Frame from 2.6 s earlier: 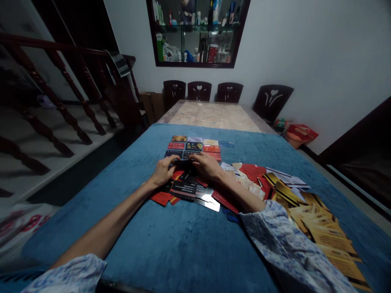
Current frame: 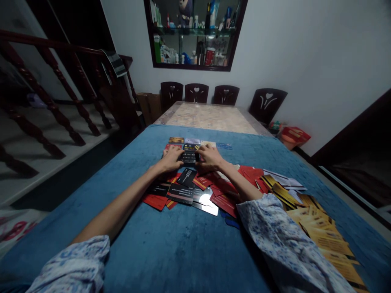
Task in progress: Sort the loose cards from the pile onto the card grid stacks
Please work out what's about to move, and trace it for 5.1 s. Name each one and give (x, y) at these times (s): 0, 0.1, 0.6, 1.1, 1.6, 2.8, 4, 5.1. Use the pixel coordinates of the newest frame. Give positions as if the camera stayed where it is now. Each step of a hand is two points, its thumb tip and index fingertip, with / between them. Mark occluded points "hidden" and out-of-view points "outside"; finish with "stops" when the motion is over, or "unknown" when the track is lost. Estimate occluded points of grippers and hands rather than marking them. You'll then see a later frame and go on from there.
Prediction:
left hand: (181, 163)/(186, 154) (182, 162)/(187, 154) (182, 161)/(186, 155) (182, 161)/(186, 154) (182, 161)/(187, 152) (184, 159)/(187, 157) (179, 170)/(182, 171) (188, 184)/(182, 182)
right hand: (196, 165)/(194, 154) (197, 164)/(195, 154) (195, 163)/(195, 155) (195, 163)/(194, 154) (195, 163)/(193, 156) (194, 161)/(193, 157) (197, 173)/(186, 169) (192, 179)/(185, 174)

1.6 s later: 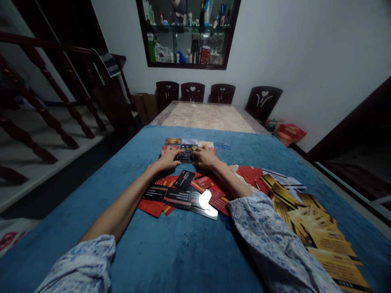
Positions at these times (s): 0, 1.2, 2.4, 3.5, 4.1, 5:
black card with white text: (184, 180) (184, 180) (182, 180) (183, 182) (181, 176) (180, 169)
left hand: (179, 163)/(184, 153) (182, 161)/(185, 159) (176, 173)/(180, 173) (185, 188)/(180, 185) (176, 177)/(177, 180) (169, 174)/(177, 166)
right hand: (193, 164)/(190, 157) (191, 163)/(191, 158) (195, 175)/(184, 171) (190, 181)/(182, 176) (188, 172)/(184, 172) (190, 169)/(183, 161)

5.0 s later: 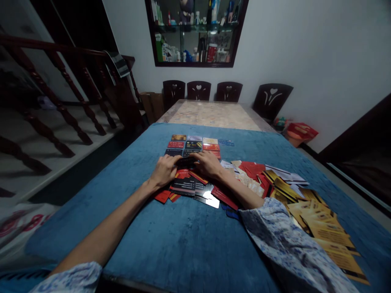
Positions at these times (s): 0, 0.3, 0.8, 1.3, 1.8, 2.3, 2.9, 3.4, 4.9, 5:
black card with white text: (185, 162) (186, 162) (184, 162) (186, 161) (190, 157) (192, 151) stops
left hand: (175, 167)/(182, 159) (176, 168)/(181, 158) (178, 167)/(181, 154) (177, 167)/(181, 156) (181, 162)/(186, 152) (184, 156)/(188, 149) (184, 157)/(189, 150) (184, 157)/(189, 148) (185, 157)/(189, 153) (185, 158)/(189, 153)
right hand: (195, 163)/(188, 155) (195, 165)/(188, 155) (193, 168)/(189, 154) (193, 168)/(191, 155) (197, 163)/(196, 152) (199, 158)/(197, 149) (198, 158)/(196, 150) stops

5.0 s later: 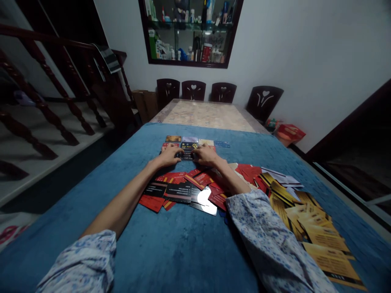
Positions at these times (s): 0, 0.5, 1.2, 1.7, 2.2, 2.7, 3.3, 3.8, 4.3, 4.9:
red card: hidden (203, 179) (203, 179) (203, 179) (203, 179) (203, 176) (203, 176) (202, 168) (201, 166) (203, 162)
left hand: (180, 161)/(184, 155) (181, 160)/(184, 156) (183, 157)/(185, 156) (188, 165)/(191, 164) (202, 176)/(199, 176) (206, 183)/(200, 180) (201, 183)/(193, 187) (193, 169)/(196, 172) (189, 167)/(197, 167) (190, 167)/(198, 164)
right hand: (194, 161)/(191, 154) (194, 161)/(191, 155) (195, 155)/(191, 151) (201, 156)/(196, 157) (208, 168)/(203, 167) (211, 179)/(203, 173) (210, 179)/(203, 175) (211, 170)/(207, 170) unknown

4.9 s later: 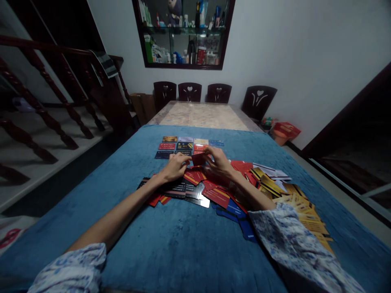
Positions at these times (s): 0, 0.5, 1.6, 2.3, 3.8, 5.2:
red card: (198, 160) (195, 165) (194, 165) (192, 163) (191, 163) (165, 144)
left hand: (185, 165)/(193, 162) (190, 164)/(194, 160) (189, 166)/(193, 163) (182, 165)/(187, 160) (184, 168)/(187, 160) (160, 150)/(165, 144)
right hand: (203, 156)/(201, 155) (197, 161)/(196, 159) (196, 162)/(194, 162) (201, 166)/(196, 156) (199, 169)/(197, 159) (173, 151)/(173, 145)

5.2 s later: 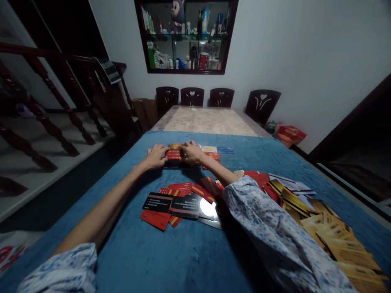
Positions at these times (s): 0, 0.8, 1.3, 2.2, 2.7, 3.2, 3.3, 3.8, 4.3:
left hand: (166, 159)/(171, 152) (166, 159)/(170, 152) (166, 159)/(170, 153) (166, 158)/(170, 155) (168, 154)/(169, 154) (171, 151)/(173, 152) (173, 152)/(175, 153) (188, 168)/(191, 169) (206, 189)/(206, 194)
right hand: (180, 160)/(180, 153) (178, 158)/(179, 155) (179, 158)/(179, 154) (178, 158)/(178, 155) (178, 156)/(177, 153) (191, 155)/(189, 156) (194, 157)/(191, 158) (207, 171)/(201, 171) (212, 182)/(200, 183)

